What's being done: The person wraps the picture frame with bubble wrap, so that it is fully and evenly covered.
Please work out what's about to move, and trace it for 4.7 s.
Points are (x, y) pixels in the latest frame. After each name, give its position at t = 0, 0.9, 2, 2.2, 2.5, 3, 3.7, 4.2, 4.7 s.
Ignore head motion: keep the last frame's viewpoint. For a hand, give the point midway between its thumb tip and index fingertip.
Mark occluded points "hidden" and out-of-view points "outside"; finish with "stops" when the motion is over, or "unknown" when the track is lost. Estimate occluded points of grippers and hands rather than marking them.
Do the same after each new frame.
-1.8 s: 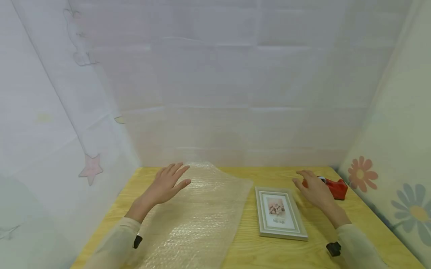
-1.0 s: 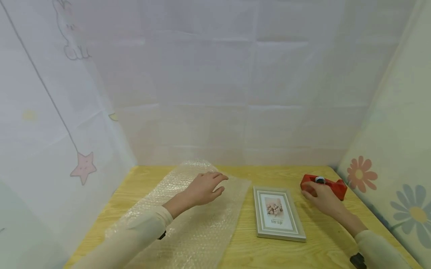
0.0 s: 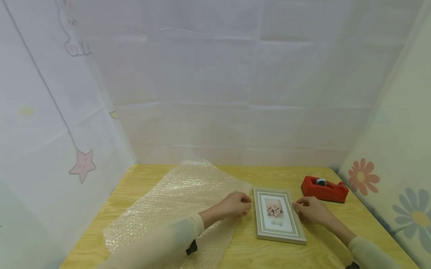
silver picture frame with flower print: (278, 214) (276, 214) (275, 204) (275, 200) (274, 197) (271, 186) (261, 181) (248, 179) (239, 171)
left hand: (246, 205) (249, 208) (249, 198) (250, 195) (248, 192) (246, 181) (235, 174) (222, 174) (214, 168)
right hand: (288, 206) (285, 209) (285, 202) (286, 198) (285, 194) (284, 183) (274, 178) (262, 175) (254, 168)

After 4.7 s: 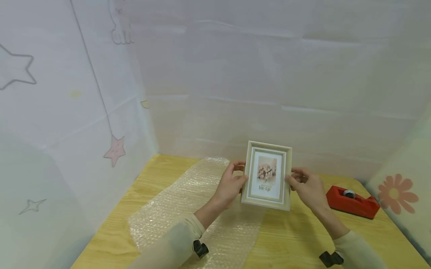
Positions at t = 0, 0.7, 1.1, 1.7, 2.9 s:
silver picture frame with flower print: (267, 175) (263, 172) (261, 175) (253, 177) (226, 176)
left hand: (241, 169) (237, 166) (235, 168) (227, 170) (203, 169)
right hand: (282, 173) (276, 166) (273, 169) (265, 170) (242, 171)

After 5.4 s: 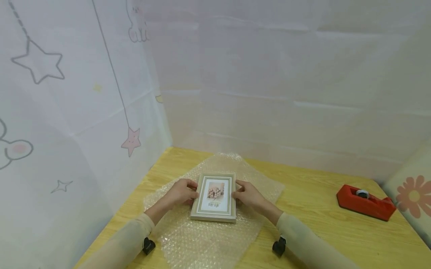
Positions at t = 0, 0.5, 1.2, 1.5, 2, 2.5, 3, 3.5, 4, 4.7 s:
silver picture frame with flower print: (215, 197) (218, 198) (220, 199) (221, 199) (221, 199) (232, 199) (246, 196) (253, 192) stops
clear bubble wrap sheet: (215, 205) (215, 205) (215, 205) (215, 205) (220, 206) (231, 205) (244, 201) (251, 197) stops
left hand: (193, 191) (196, 192) (199, 192) (196, 190) (186, 206) (197, 204) (212, 197) (220, 193) unknown
right hand: (228, 187) (231, 190) (235, 192) (237, 189) (250, 193) (264, 198) (277, 198) (285, 193) (309, 192) (300, 186)

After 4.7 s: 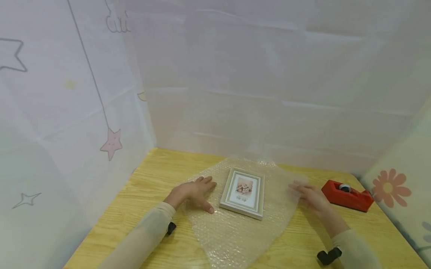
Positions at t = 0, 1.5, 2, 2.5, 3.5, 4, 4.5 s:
right hand: (289, 184) (256, 175) (243, 177) (234, 184) (232, 185) (240, 191) (240, 190)

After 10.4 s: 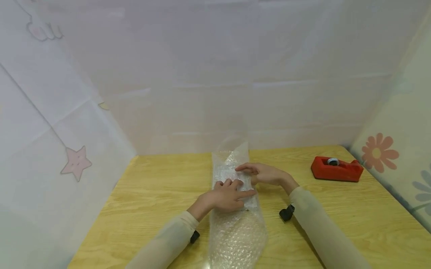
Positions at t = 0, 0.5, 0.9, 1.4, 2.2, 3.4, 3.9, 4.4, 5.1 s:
left hand: (245, 196) (248, 196) (242, 195) (239, 205) (239, 199) (233, 189) (234, 190) (234, 194) (234, 197)
right hand: (239, 176) (240, 170) (255, 188) (251, 193) stops

